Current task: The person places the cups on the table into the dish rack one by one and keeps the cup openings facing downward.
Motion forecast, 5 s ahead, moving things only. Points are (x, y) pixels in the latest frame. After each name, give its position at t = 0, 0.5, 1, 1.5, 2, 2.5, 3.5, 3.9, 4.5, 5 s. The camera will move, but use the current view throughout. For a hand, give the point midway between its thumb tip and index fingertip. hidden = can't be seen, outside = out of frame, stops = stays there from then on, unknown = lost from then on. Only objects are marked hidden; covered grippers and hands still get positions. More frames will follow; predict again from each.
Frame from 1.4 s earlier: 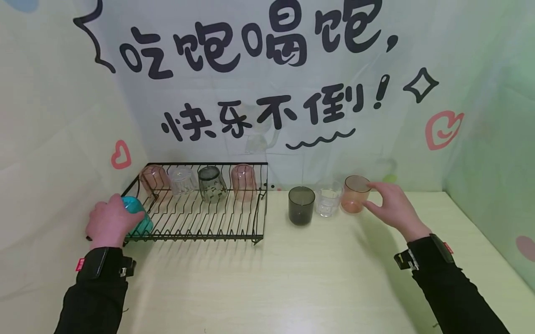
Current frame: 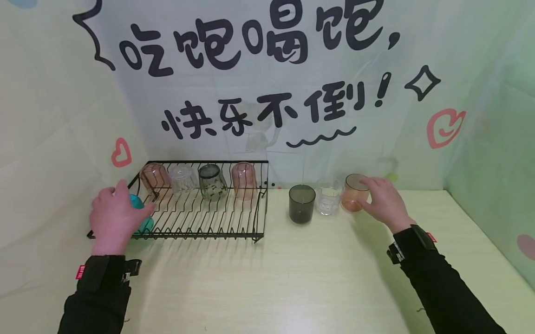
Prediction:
pink translucent cup: (355, 193) (355, 193) (355, 193) (355, 193) (356, 194) (361, 196) (365, 203) (366, 205) (362, 198) (351, 192)
left hand: (142, 196) (158, 192) (172, 194) (191, 197) (200, 201) (215, 207) (228, 210) (234, 211) (241, 210) (250, 209)
right hand: (351, 190) (348, 192) (343, 192) (342, 193) (349, 195) (351, 199) (357, 208) (359, 210) (356, 205) (348, 201)

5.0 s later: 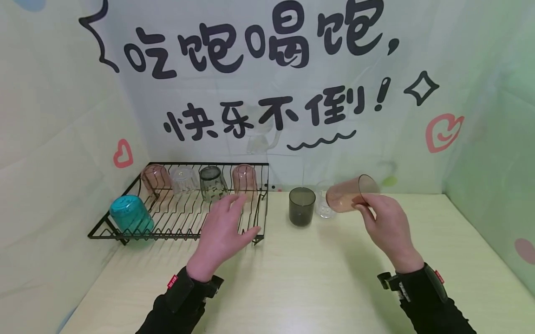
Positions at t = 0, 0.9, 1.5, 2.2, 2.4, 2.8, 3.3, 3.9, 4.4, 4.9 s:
pink translucent cup: (351, 194) (334, 194) (321, 196) (309, 200) (309, 200) (308, 202) (307, 202) (302, 201) (287, 194) (272, 189)
left hand: (251, 210) (266, 208) (275, 205) (282, 201) (286, 201) (290, 201) (291, 199) (286, 199) (270, 191) (256, 186)
right hand: (348, 203) (336, 205) (328, 208) (321, 212) (321, 212) (319, 213) (320, 213) (321, 209) (328, 206) (328, 206)

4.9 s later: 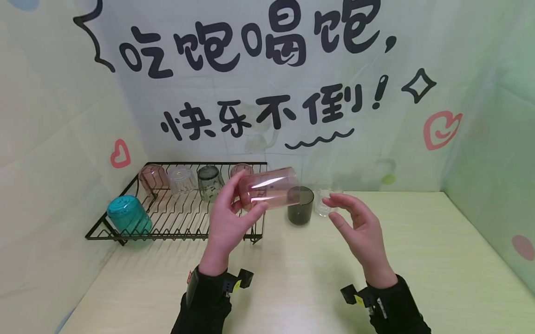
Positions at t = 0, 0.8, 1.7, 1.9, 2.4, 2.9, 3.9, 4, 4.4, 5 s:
pink translucent cup: (269, 189) (253, 188) (237, 195) (235, 196) (225, 197) (208, 200) (184, 205) (181, 206) (172, 205) (163, 207)
left hand: (253, 186) (239, 184) (225, 190) (224, 191) (212, 192) (202, 194) (178, 198) (176, 198) (167, 197) (163, 201)
right hand: (325, 205) (325, 205) (328, 205) (327, 205) (327, 208) (328, 211) (327, 215) stops

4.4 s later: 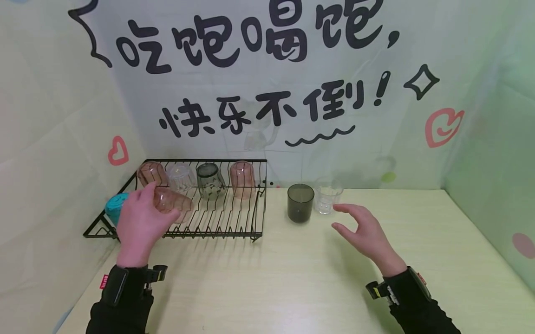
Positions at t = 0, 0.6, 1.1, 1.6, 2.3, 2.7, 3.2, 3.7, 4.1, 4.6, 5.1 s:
pink translucent cup: (171, 203) (162, 205) (158, 207) (157, 209) stops
left hand: (166, 195) (162, 199) (162, 203) (160, 204) (158, 204) (159, 205) (159, 205) (165, 200) (172, 202) (183, 202) (200, 204)
right hand: (327, 215) (327, 215) (323, 214) (317, 213) (313, 208) (309, 207) (304, 203) (300, 203) (298, 203) (294, 203) (291, 203)

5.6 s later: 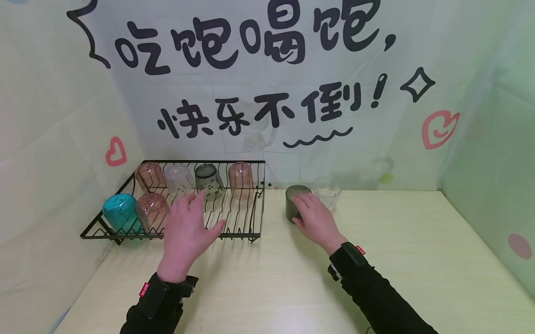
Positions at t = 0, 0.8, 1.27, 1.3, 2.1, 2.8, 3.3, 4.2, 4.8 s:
dark gray translucent cup: (297, 204) (298, 204) (298, 205) (299, 205) (304, 202) (309, 194) (312, 188) (306, 190) (304, 194)
left hand: (212, 206) (226, 206) (236, 204) (237, 204) (254, 201) (261, 199) (265, 197) (274, 197) (276, 199)
right hand: (289, 206) (291, 206) (295, 211) (295, 211) (304, 208) (311, 203) (316, 199) (315, 203) (316, 207)

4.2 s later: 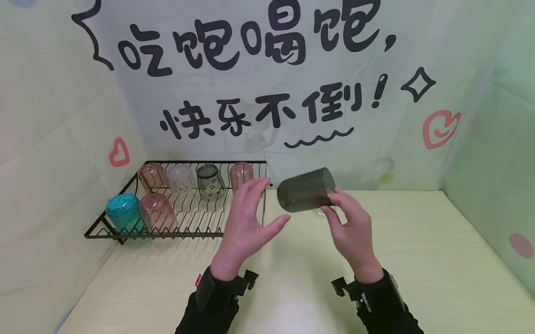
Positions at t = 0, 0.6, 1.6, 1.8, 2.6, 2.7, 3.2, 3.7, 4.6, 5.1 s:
dark gray translucent cup: (306, 190) (304, 193) (299, 197) (297, 198) (296, 199) (296, 199) (295, 199) (286, 196) (262, 187) (252, 184)
left hand: (275, 197) (276, 199) (277, 199) (278, 199) (279, 198) (279, 198) (278, 198) (269, 195) (247, 186) (238, 184)

